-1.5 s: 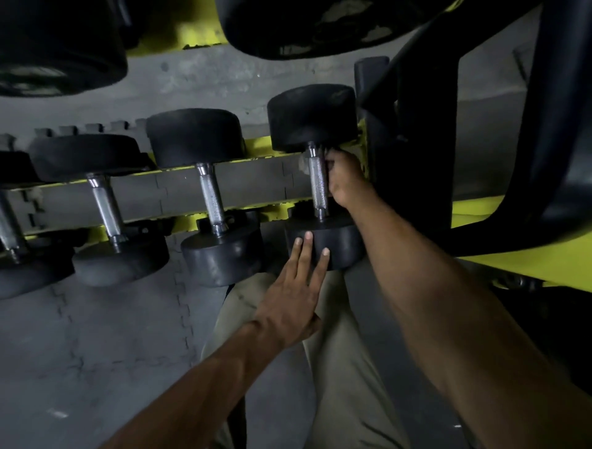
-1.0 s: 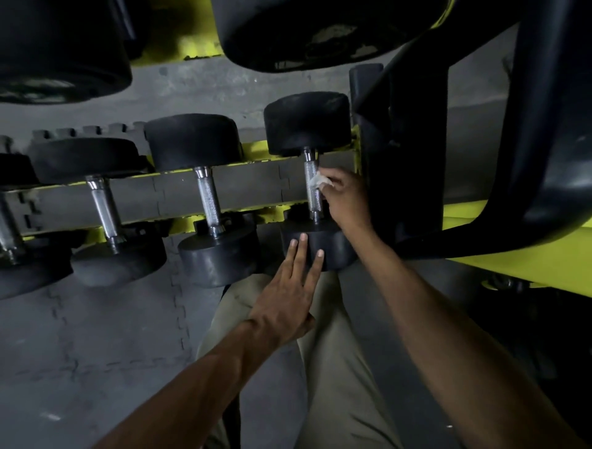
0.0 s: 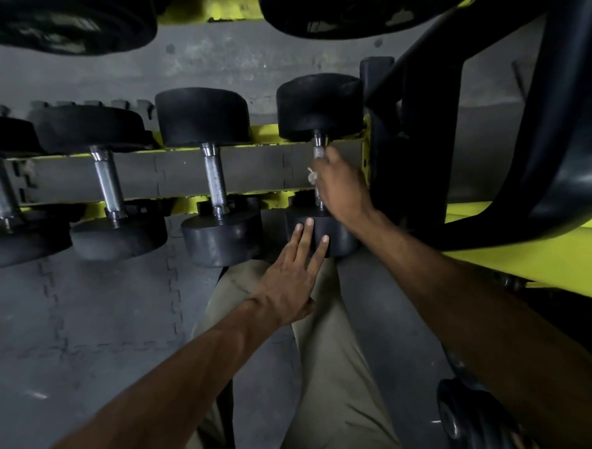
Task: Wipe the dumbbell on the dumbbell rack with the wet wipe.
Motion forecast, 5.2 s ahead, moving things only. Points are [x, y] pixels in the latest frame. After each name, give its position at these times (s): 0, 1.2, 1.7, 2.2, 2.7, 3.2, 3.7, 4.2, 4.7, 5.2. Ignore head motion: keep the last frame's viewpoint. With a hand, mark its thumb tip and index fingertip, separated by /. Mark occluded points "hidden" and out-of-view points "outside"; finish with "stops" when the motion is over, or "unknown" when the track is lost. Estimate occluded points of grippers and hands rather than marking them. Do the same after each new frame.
white wet wipe: [313, 176] [325, 184] [326, 187] [328, 189] [329, 191] [310, 185] [328, 152] [309, 148] [313, 162] [317, 177]
right hand: [316, 175]/[316, 175] [326, 185]/[326, 185] unknown

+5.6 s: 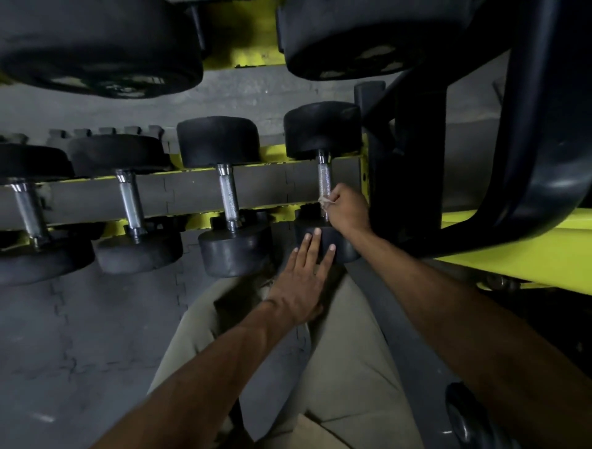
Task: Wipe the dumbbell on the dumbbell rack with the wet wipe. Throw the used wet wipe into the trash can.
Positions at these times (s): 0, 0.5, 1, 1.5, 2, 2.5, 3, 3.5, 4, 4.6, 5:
white wet wipe: [326, 201] [312, 184] [328, 211] [223, 270] hidden hidden hidden hidden hidden hidden hidden
left hand: [322, 301]/[329, 241] [324, 301]/[329, 241] [327, 294]/[328, 239] [199, 297]/[207, 264] unknown
right hand: [326, 202]/[330, 204] [332, 162]/[325, 165] [333, 217]/[329, 216] [235, 273]/[234, 254] unknown

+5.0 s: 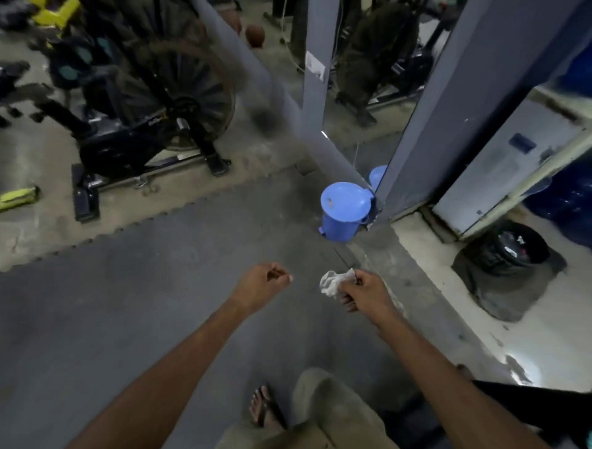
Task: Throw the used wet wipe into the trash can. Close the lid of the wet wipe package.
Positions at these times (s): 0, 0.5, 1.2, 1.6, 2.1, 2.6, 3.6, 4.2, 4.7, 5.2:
white wet wipe: [335, 282] [320, 181] [333, 139] [338, 128] [336, 143] [339, 173] hidden hidden hidden hidden
left hand: [290, 281]/[287, 283] [289, 176]/[288, 177] [316, 129]/[315, 131] [324, 125]/[323, 126] [325, 131]/[324, 133] [327, 160]/[325, 161] [334, 151]/[333, 151] [350, 127]/[348, 129] [387, 163]/[385, 161] [464, 229]/[462, 227]
right hand: [345, 291]/[343, 290] [325, 186]/[323, 184] [334, 140]/[333, 143] [338, 127]/[337, 132] [336, 143]/[335, 148] [339, 174]/[336, 176] [346, 170]/[342, 171] [349, 140]/[345, 137] [388, 173]/[385, 174] [460, 252]/[456, 251]

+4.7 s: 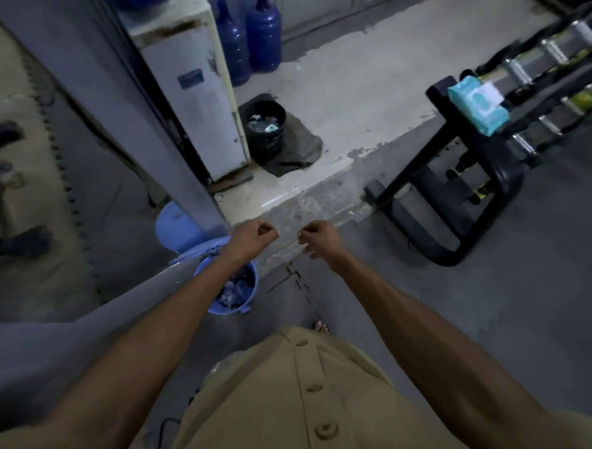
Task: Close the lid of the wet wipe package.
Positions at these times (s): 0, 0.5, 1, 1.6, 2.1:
left hand: [279, 233]/[275, 236] [389, 168]/[384, 169] [469, 110]/[463, 112] [483, 104]/[480, 90] [469, 116]/[473, 98]
right hand: [304, 235]/[301, 238] [426, 179]/[422, 182] [502, 125]/[498, 127] [511, 96]/[510, 97] [498, 91]/[502, 88]

